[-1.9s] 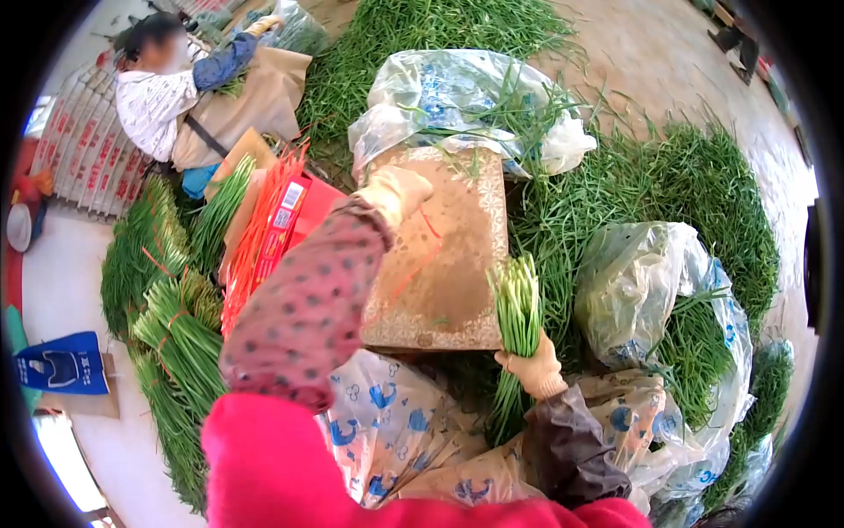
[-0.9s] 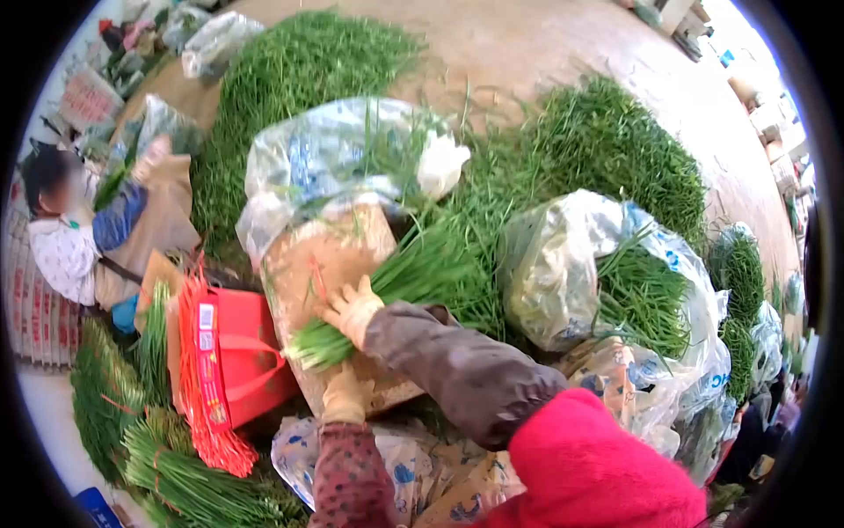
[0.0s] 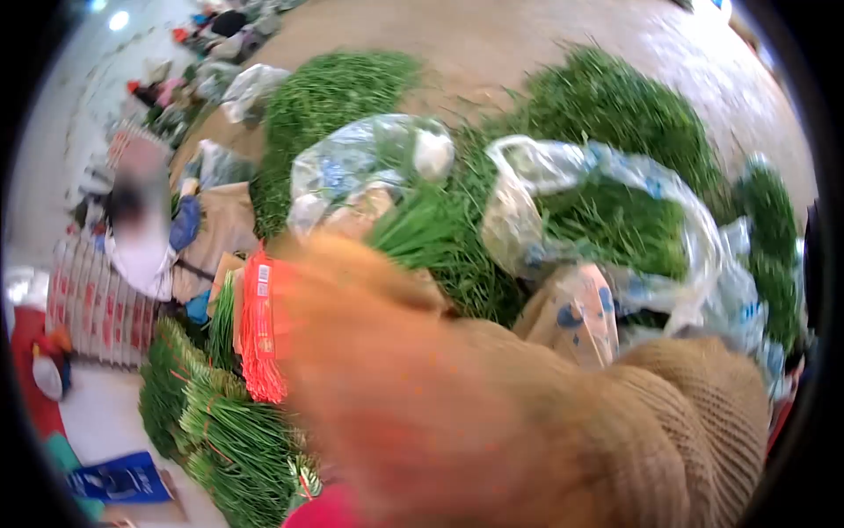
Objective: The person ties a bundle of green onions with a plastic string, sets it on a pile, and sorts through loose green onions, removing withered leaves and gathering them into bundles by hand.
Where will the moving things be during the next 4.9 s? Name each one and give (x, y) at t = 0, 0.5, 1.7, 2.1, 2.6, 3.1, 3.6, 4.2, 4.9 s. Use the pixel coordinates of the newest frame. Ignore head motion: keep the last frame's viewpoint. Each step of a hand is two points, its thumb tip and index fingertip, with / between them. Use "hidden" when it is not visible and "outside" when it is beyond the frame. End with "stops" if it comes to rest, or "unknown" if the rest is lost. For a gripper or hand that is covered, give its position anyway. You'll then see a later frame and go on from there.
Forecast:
thick bunch of leafy green onions: hidden (645, 220) (674, 209) (661, 183) (654, 177) (660, 39) (406, 332) (303, 345) (318, 268)
left hand: (435, 310)/(426, 300) (486, 275)/(478, 260) (662, 274)/(669, 216) (642, 210)/(634, 179) (614, 230)/(603, 184) (460, 340)/(453, 304) (413, 369)/(463, 347) (359, 345)/(373, 302) (374, 294)/(367, 265)
right hand: (482, 450)/(453, 429) (640, 305)/(638, 286) (681, 249)/(684, 239) (686, 217)/(710, 175) (615, 186)/(619, 167) (642, 13)/outside (422, 432)/(404, 431) (440, 388)/(394, 343) (351, 300)/(359, 261)

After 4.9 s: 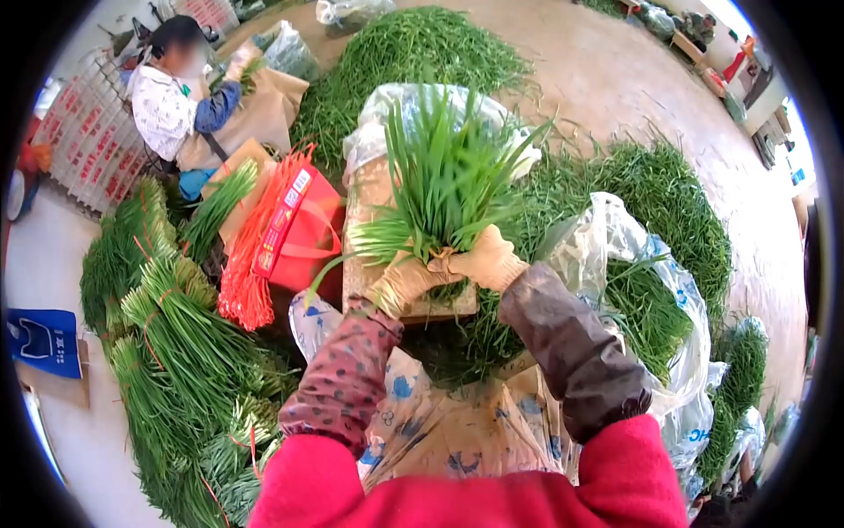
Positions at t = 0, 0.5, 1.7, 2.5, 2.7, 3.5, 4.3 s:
thick bunch of leafy green onions: (446, 218) (447, 222) (469, 258) (461, 234) (424, 332) (463, 366) (407, 410)
left hand: (459, 271)/(458, 236) (444, 274)/(446, 224) (435, 376)/(444, 366) (421, 404)/(500, 359) (423, 377)/(507, 359) (451, 416)/(470, 405) (390, 479)/(397, 458)
right hand: (430, 265)/(448, 227) (414, 245)/(429, 202) (488, 137)/(477, 149) (427, 210)/(429, 208) (411, 357)/(410, 315) (499, 403)/(437, 391) (562, 293)/(552, 287)

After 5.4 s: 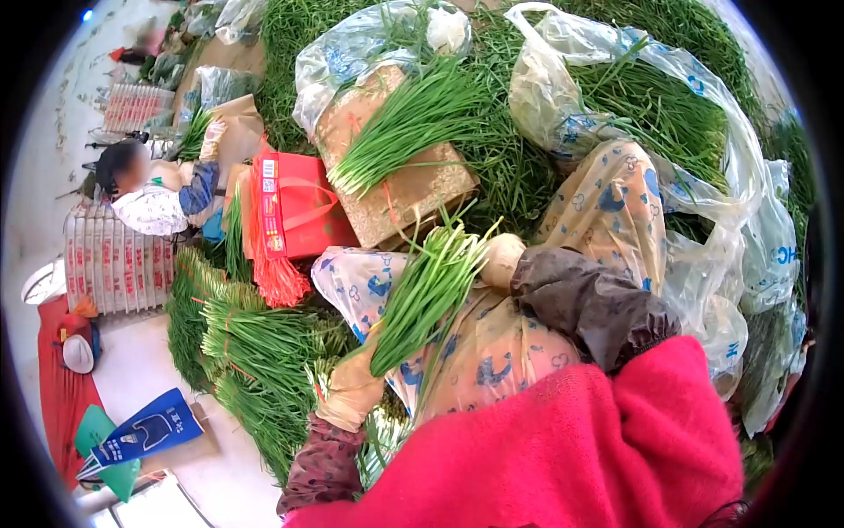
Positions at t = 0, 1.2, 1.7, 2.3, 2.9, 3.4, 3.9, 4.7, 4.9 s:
thick bunch of leafy green onions: (419, 301) (385, 274) (392, 267) (406, 274) (407, 267) (420, 276) (424, 261) (378, 239) (359, 251)
left hand: (391, 365)/(380, 325) (367, 335)/(347, 303) (369, 334)/(353, 308) (380, 338)/(367, 306) (374, 336)/(377, 305) (379, 344)/(388, 311) (381, 310)/(387, 315) (369, 338)/(370, 339) (370, 328)/(381, 315)
right hand: (479, 270)/(477, 267) (446, 240)/(440, 247) (449, 252)/(445, 194) (476, 185)/(467, 177) (460, 205)/(451, 187) (432, 248)/(405, 200) (451, 242)/(436, 201) (508, 85)/(494, 87) (508, 229)/(505, 205)

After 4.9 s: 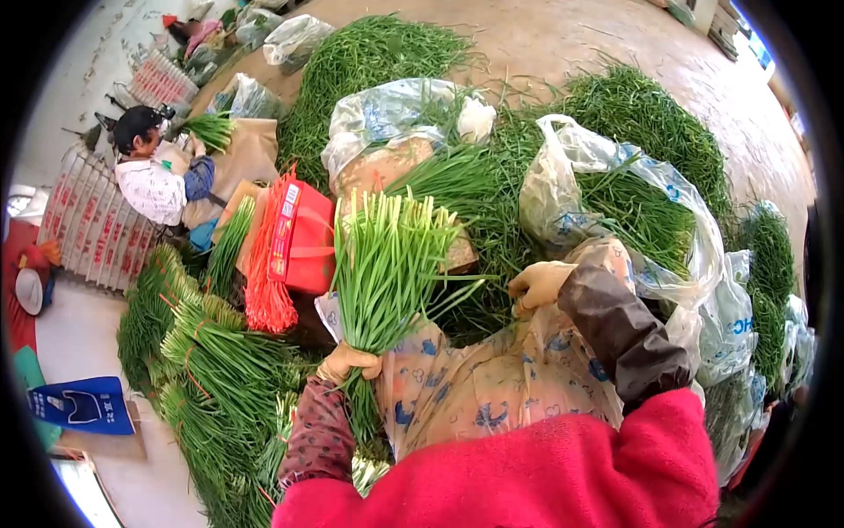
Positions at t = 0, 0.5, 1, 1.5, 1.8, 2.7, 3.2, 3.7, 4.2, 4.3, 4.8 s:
thick bunch of leafy green onions: (380, 288) (385, 286) (419, 312) (393, 292) (398, 291) (400, 286) (391, 283) (386, 285) (380, 276) (385, 271) (479, 323)
left hand: (375, 361)/(385, 352) (383, 358)/(389, 348) (378, 380)/(394, 353) (367, 373)/(392, 355) (374, 369)/(395, 354) (380, 361)/(392, 353) (374, 355)/(388, 348) (376, 352)/(395, 335) (371, 349)/(394, 331) (376, 350)/(395, 334) (422, 389)/(433, 346)
right hand: (514, 292)/(510, 274) (431, 261)/(449, 249) (504, 349)/(504, 351) (604, 204)/(592, 213) (502, 228)/(499, 207) (457, 261)/(460, 265) (493, 240)/(501, 238) (493, 172)/(469, 183) (525, 267)/(531, 251) (497, 261)/(498, 249) (498, 245)/(454, 246)

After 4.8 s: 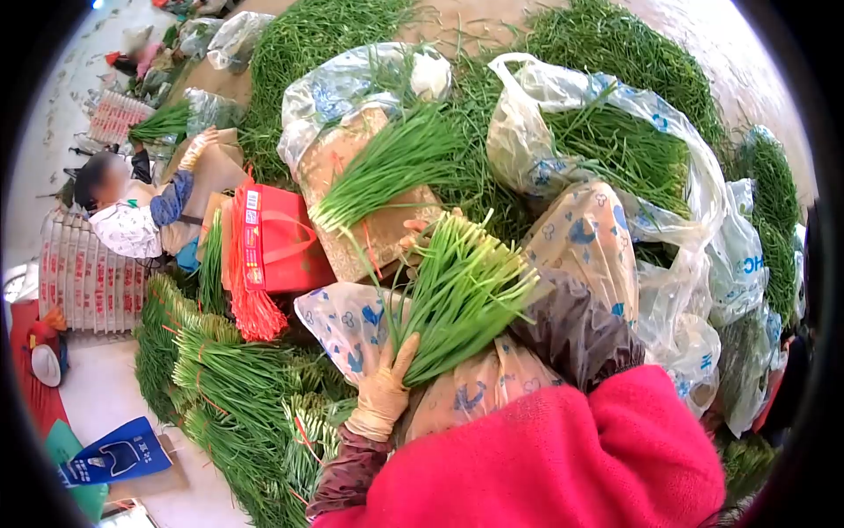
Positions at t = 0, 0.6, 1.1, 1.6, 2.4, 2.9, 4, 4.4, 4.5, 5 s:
thick bunch of leafy green onions: (455, 304) (443, 330) (464, 319) (446, 322) (432, 322) (432, 322) (408, 332) (398, 324) (394, 326) (436, 318)
left hand: (411, 378)/(411, 334) (346, 398)/(319, 303) (448, 358)/(455, 314) (429, 353)/(432, 323) (397, 344)/(400, 326) (394, 351)/(387, 331) (366, 346)/(385, 327) (360, 351)/(380, 314) (361, 356)/(373, 315) (401, 349)/(418, 331)
right hand: (460, 215)/(412, 225) (449, 212)/(400, 232) (492, 176)/(482, 183) (444, 233)/(449, 232) (488, 349)/(486, 356) (517, 192)/(511, 212) (468, 296)/(458, 257) (394, 272)/(376, 260) (365, 268)/(358, 252) (390, 259)/(370, 236)

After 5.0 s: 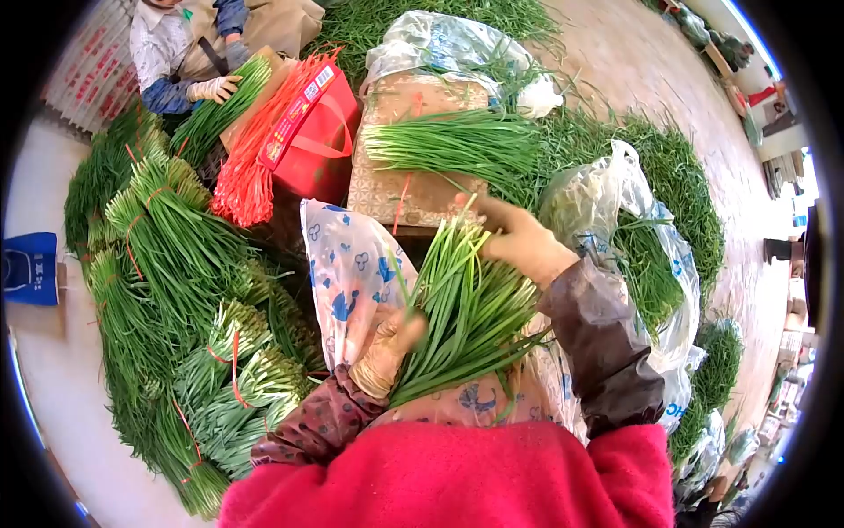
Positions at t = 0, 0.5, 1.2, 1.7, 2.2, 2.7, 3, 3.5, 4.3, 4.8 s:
thick bunch of leafy green onions: (462, 310) (461, 313) (457, 312) (474, 320) (469, 326) (477, 312) (488, 318) (471, 316) (452, 309) (450, 307)
left hand: (415, 323)/(431, 311) (418, 321)/(426, 303) (431, 322)/(439, 300) (448, 333)/(457, 307) (447, 333)/(457, 303) (450, 340)/(453, 312) (456, 372)/(460, 321) (443, 350)/(447, 325) (423, 330)/(431, 315) (421, 333)/(426, 308)
right hand: (481, 236)/(464, 200) (565, 204)/(565, 192) (497, 286)/(508, 288) (606, 166)/(613, 156) (433, 228)/(421, 221) (594, 262)/(593, 258) (543, 336)/(549, 333) (628, 240)/(620, 234) (585, 266)/(570, 271) (545, 255)/(545, 222)

